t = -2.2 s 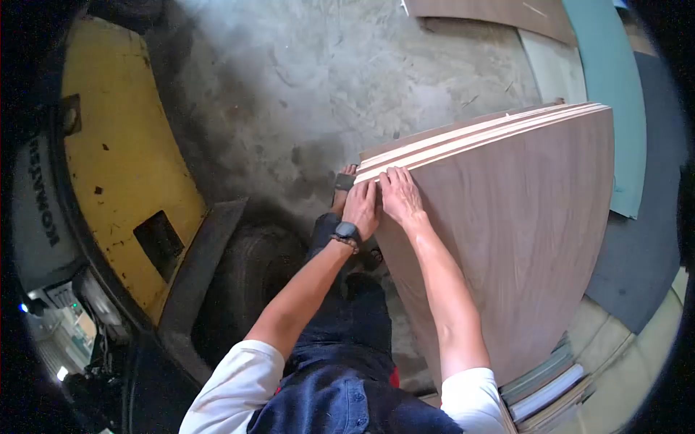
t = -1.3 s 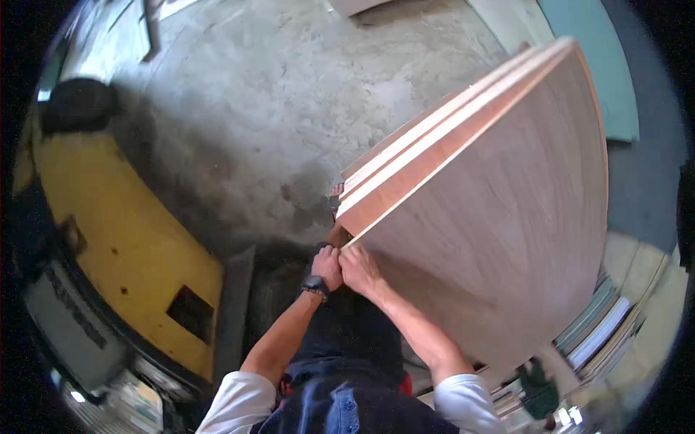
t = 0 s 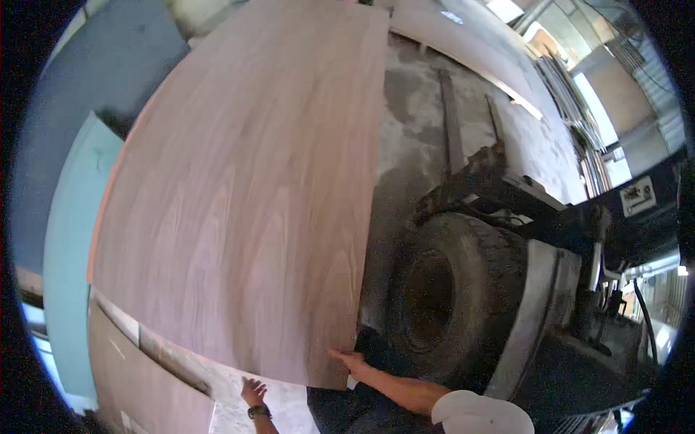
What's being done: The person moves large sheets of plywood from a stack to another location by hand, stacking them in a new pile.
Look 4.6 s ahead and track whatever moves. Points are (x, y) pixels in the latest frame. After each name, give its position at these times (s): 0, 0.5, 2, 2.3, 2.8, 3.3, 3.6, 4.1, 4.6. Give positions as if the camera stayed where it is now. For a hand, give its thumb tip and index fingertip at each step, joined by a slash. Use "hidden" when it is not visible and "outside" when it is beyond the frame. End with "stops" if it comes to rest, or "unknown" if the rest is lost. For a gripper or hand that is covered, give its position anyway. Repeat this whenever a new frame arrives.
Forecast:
brown wood-grain plywood sheet: (266, 146) (308, 108) (401, 69) (428, 66) (440, 41) (448, 33) (446, 28) (410, 10) (405, 15)
left hand: (243, 379)/(253, 380) (187, 343)/(198, 333) (216, 307)/(232, 298) (231, 276)/(245, 270) (242, 215)/(260, 213) (288, 153)/(300, 156) (301, 123)/(311, 129) (328, 92)/(337, 95) (359, 81)/(361, 85)
right hand: (332, 351)/(335, 348) (401, 360)/(398, 357) (510, 303)/(514, 307) (524, 295)/(527, 303) (532, 248)/(535, 262) (527, 165)/(533, 181) (516, 127)/(522, 143) (495, 94)/(494, 103) (493, 102)/(489, 113)

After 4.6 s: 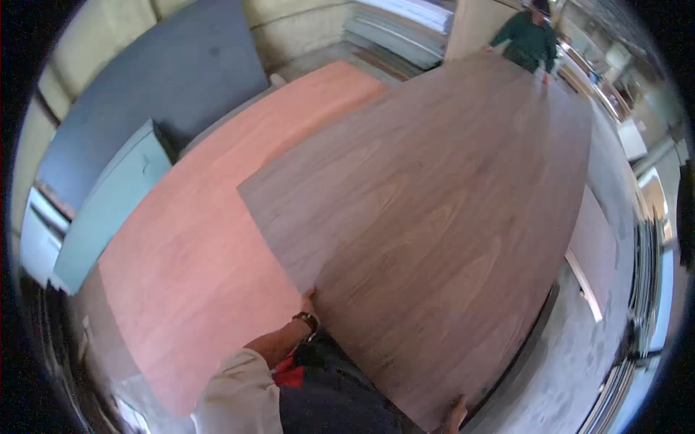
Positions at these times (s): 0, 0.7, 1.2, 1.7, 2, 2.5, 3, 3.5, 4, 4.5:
brown wood-grain plywood sheet: (462, 190) (451, 169) (473, 171) (490, 165) (496, 159) (513, 159) (530, 166) (535, 157) (553, 142) (547, 137)
left hand: (313, 286)/(323, 286) (364, 248)/(367, 255) (404, 238)/(397, 242) (430, 207)/(425, 213) (446, 188)/(440, 196) (461, 174)/(452, 180) (483, 167)/(479, 176) (484, 142)/(479, 149) (492, 116)/(493, 124) (496, 116)/(489, 123)
right hand: (462, 395)/(452, 397) (501, 348)/(492, 351) (517, 328)/(511, 331) (529, 294)/(518, 300) (532, 278)/(525, 285) (534, 266)/(526, 272) (544, 258)/(538, 264) (536, 228)/(527, 232) (533, 176)/(526, 185) (529, 155)/(521, 158)

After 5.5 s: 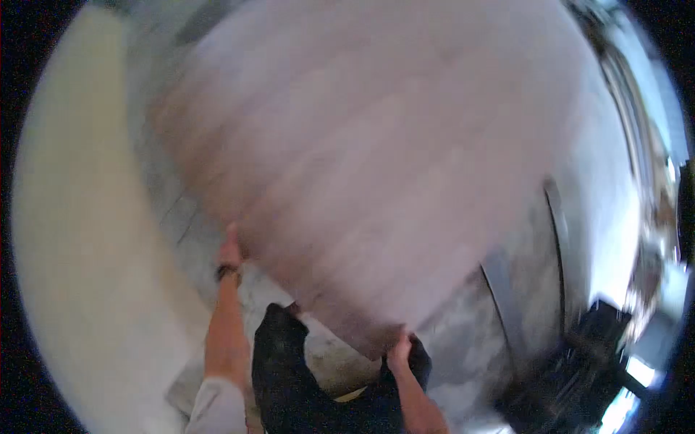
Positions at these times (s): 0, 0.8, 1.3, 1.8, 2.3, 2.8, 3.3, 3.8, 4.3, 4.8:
brown wood-grain plywood sheet: (380, 119) (426, 137) (429, 134) (426, 146) (576, 318) stops
left hand: (232, 227)/(246, 232) (287, 256)/(294, 255) (291, 244)/(283, 246) (298, 250)/(291, 252) (336, 258)/(318, 249) (533, 357)/(515, 350) (530, 358)/(529, 351) (534, 422)/(532, 420) outside outside
right hand: (403, 329)/(395, 325) (392, 294)/(400, 299) (389, 290)/(397, 297) (392, 295)/(401, 305) (438, 377)/(429, 375) (452, 433)/(448, 429) outside outside outside outside

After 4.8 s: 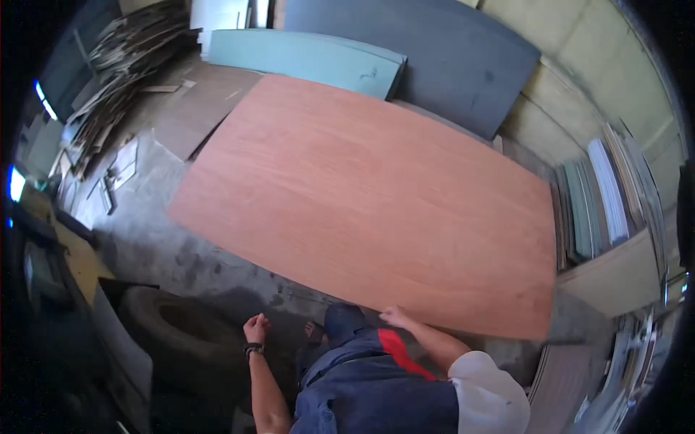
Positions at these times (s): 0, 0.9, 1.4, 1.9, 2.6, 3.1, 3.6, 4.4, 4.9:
left hand: (260, 313)/(262, 314) (210, 236)/(208, 240) (252, 214)/(251, 216) (278, 223)/(276, 224) (397, 281)/(394, 281) (479, 342)/(474, 341) (509, 372)/(506, 368) (534, 340)/(532, 338) outside/(467, 429)
right hand: (379, 314)/(382, 317) (275, 272)/(279, 278) (263, 331)/(264, 336) (298, 331)/(298, 334) (358, 380)/(355, 380) (369, 414)/(367, 411) outside outside outside

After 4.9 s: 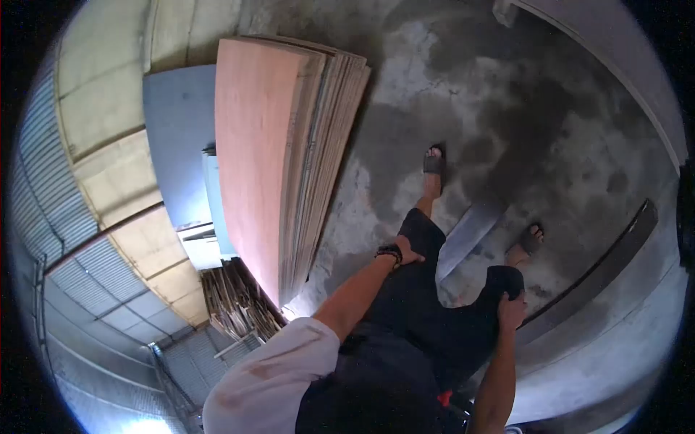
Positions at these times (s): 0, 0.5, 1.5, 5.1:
right hand: (506, 294)/(525, 288) (505, 303)/(520, 301) (490, 303)/(507, 299) unknown

